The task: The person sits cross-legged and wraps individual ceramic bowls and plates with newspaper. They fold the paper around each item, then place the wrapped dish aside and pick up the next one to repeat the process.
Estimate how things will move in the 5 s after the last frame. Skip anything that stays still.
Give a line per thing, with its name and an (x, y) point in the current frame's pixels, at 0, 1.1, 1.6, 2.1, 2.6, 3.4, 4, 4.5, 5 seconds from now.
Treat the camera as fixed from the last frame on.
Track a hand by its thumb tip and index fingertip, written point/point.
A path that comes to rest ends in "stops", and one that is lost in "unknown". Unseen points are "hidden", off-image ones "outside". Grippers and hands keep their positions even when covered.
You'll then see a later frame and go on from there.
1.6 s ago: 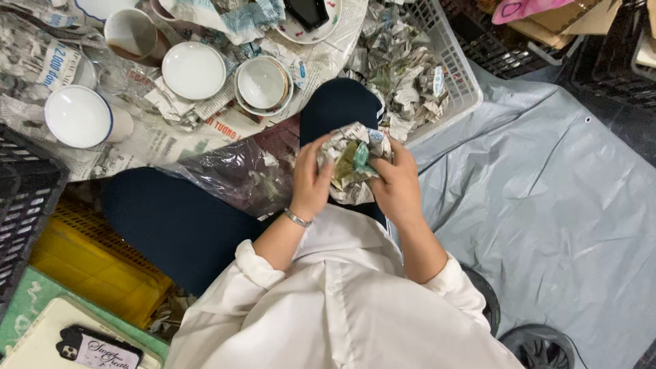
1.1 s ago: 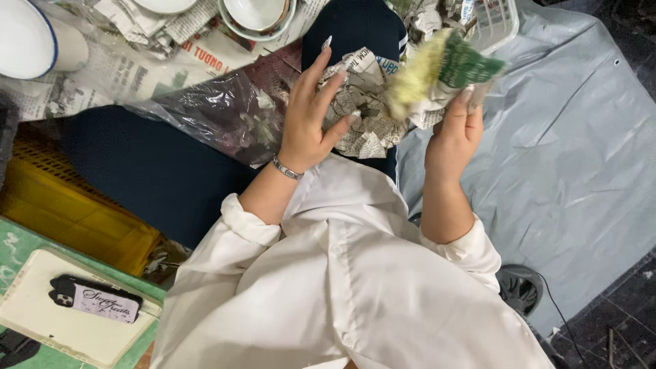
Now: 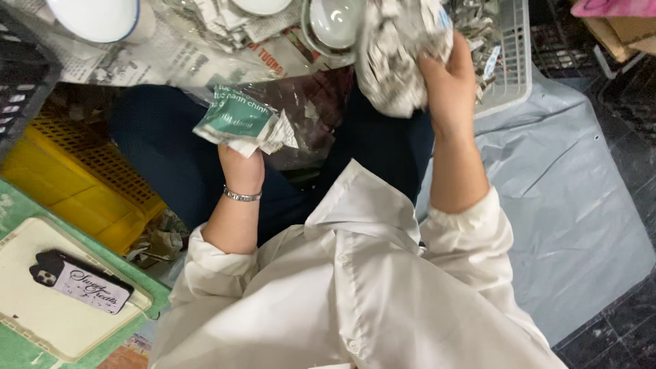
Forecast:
crumpled newspaper bundle: (400, 53) (345, 61) (345, 61) (345, 61) (345, 61) hidden hidden hidden hidden
green and yellow printed newspaper piece: (244, 123) (380, 150) (416, 150) (410, 144) (380, 155) (397, 156) (388, 163) stops
left hand: (259, 128)/(257, 118) (363, 150)/(359, 148) (372, 154)/(360, 115) (380, 164)/(387, 143) (344, 137)/(350, 145) (370, 173)/(391, 138) (348, 165)/(336, 124) (343, 149)/(327, 162) (360, 193)/(340, 144)
right hand: (423, 61)/(436, 29) (378, 164)/(391, 130) (424, 144)/(423, 142) (430, 159)/(407, 158) (415, 163)/(455, 138) (412, 154)/(448, 145) (430, 151)/(437, 149) (436, 144)/(441, 141) (437, 140)/(444, 141)

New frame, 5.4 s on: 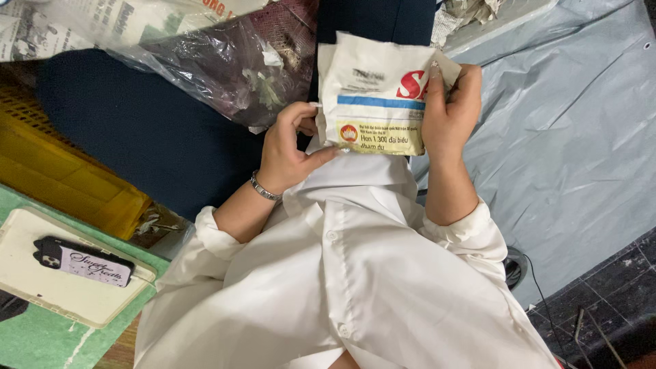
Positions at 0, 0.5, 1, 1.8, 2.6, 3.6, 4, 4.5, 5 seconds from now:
green and yellow printed newspaper piece: (377, 96) (377, 102) (373, 107) (389, 94) (384, 91) (354, 86) (363, 94) (362, 81) (359, 76)
left hand: (339, 151)/(312, 102) (339, 151)/(324, 146) (364, 190)/(367, 171) (385, 144)/(391, 88) (380, 130)/(363, 70) (352, 167)/(359, 88) (356, 170)/(379, 112) (357, 117)/(364, 103) (345, 72)/(320, 67)
right hand: (436, 70)/(444, 77) (439, 71)/(446, 73) (421, 83)/(435, 85) (457, 56)/(504, 31) (414, 105)/(425, 82) (369, 160)/(362, 144) (409, 101)/(385, 97) (390, 104)/(402, 101) (374, 79)/(402, 81)

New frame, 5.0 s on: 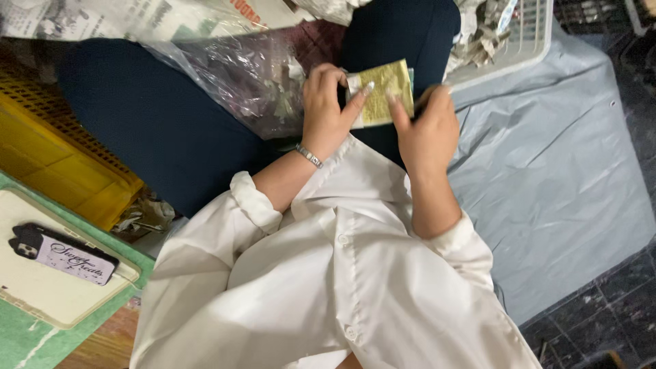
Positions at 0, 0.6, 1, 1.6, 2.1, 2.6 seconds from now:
green and yellow printed newspaper piece: (380, 94) (217, 10) outside outside outside hidden
left hand: (367, 89)/(343, 82) (224, 38)/(235, 41) outside outside outside outside
right hand: (395, 99)/(421, 105) (268, 37)/(279, 8) outside outside outside outside

